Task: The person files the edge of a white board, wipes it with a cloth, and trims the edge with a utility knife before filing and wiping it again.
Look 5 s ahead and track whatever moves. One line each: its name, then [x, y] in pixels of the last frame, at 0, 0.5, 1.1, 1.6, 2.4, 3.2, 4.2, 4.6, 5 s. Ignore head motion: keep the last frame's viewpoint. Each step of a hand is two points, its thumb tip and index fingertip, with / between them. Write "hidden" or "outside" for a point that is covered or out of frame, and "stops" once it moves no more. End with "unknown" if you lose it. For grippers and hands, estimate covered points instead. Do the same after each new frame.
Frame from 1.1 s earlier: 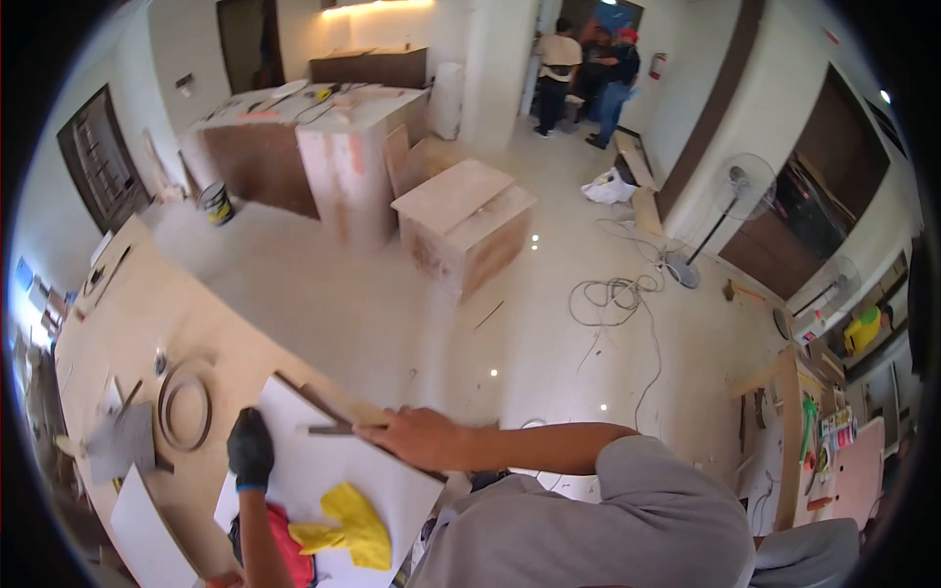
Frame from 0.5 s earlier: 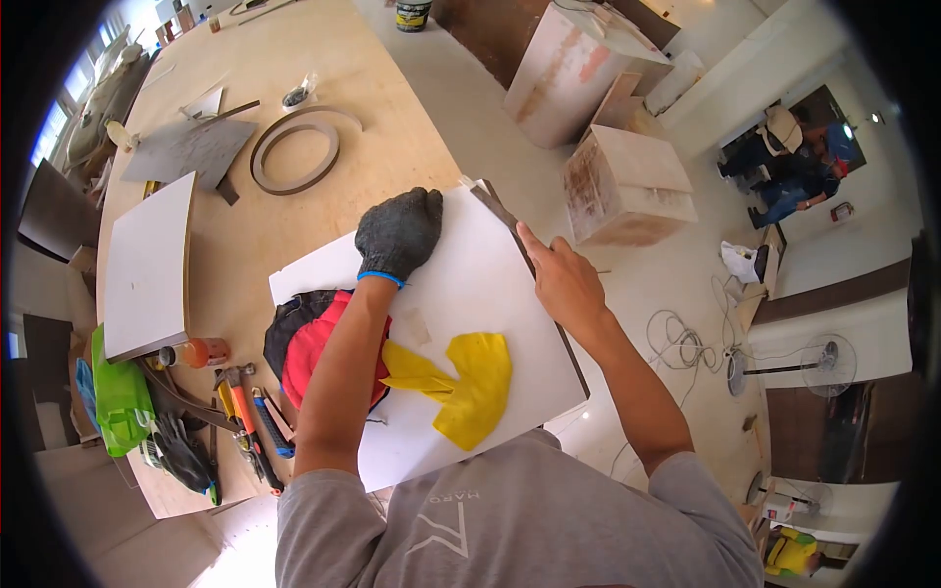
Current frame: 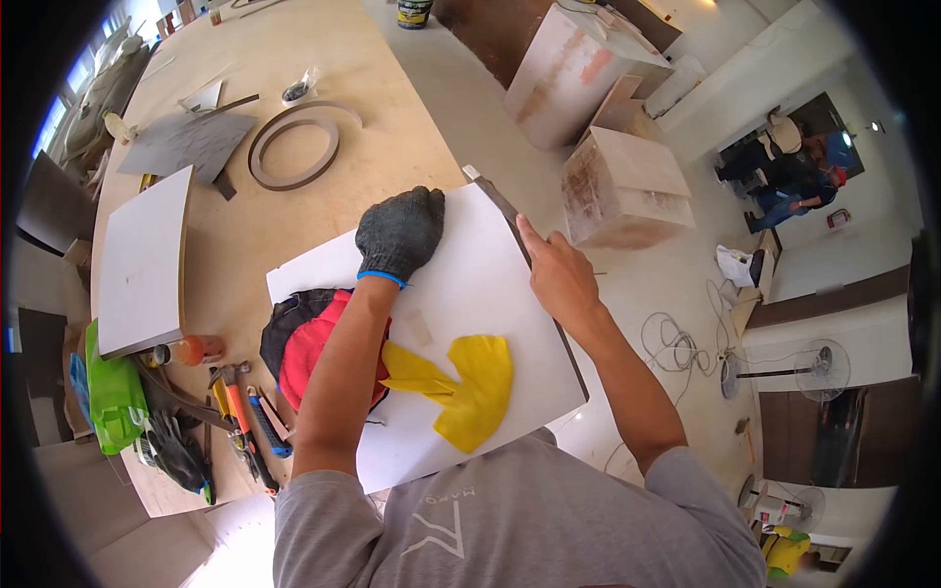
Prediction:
flat metal file: [500, 203] [507, 213] [514, 240] [521, 238] [490, 183] [492, 189] [505, 209] [506, 219] [516, 263]
right hand: [540, 261]/[523, 221] [533, 262]/[519, 214] [535, 274]/[532, 245] [544, 261]/[535, 232] [518, 205]/[507, 182] [522, 217]/[512, 191] [526, 244]/[518, 216] [526, 247]/[519, 217] [540, 295]/[535, 264]

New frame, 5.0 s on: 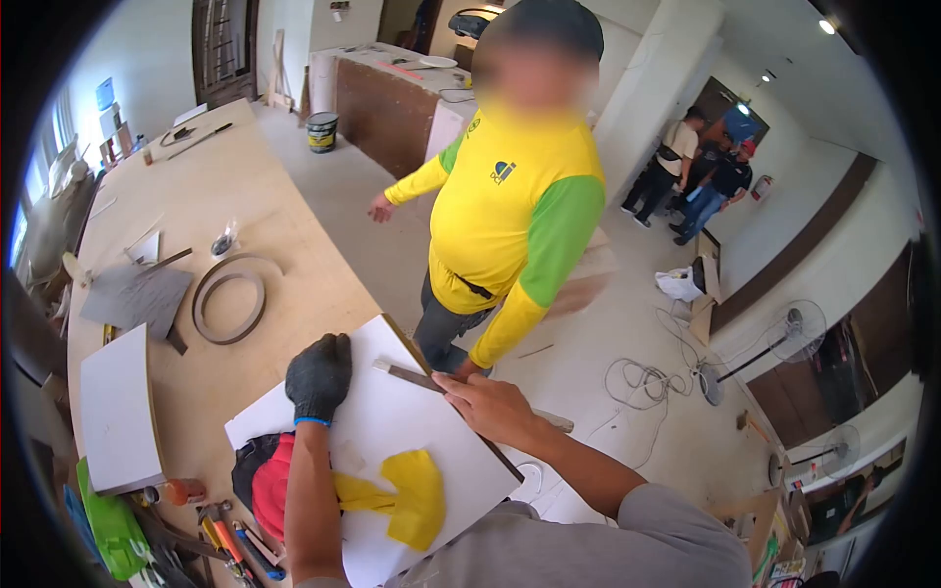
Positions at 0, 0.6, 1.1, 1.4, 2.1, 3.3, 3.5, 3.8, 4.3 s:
flat metal file: [421, 381] [420, 378] [424, 382] [431, 390] [451, 424] [553, 521] [575, 500] [588, 458] [566, 440]
yellow cloth: [403, 498] [403, 498] [403, 498] [403, 498] [403, 498] [403, 498] [403, 498] [477, 461] [334, 299]
left hand: [342, 338]/[335, 353] [342, 342]/[335, 356] [344, 335]/[335, 350] [342, 338]/[337, 348] [365, 587]/[354, 586] outside [462, 546]/[415, 556] [489, 497]/[476, 472] [326, 296]/[314, 282]
right hand: [449, 402]/[439, 377] [450, 401]/[436, 379] [450, 404]/[439, 382] [463, 411]/[449, 392] [484, 416]/[456, 408] [581, 516]/[556, 511] [596, 497]/[573, 489] [607, 464]/[590, 448] [585, 456]/[576, 437]

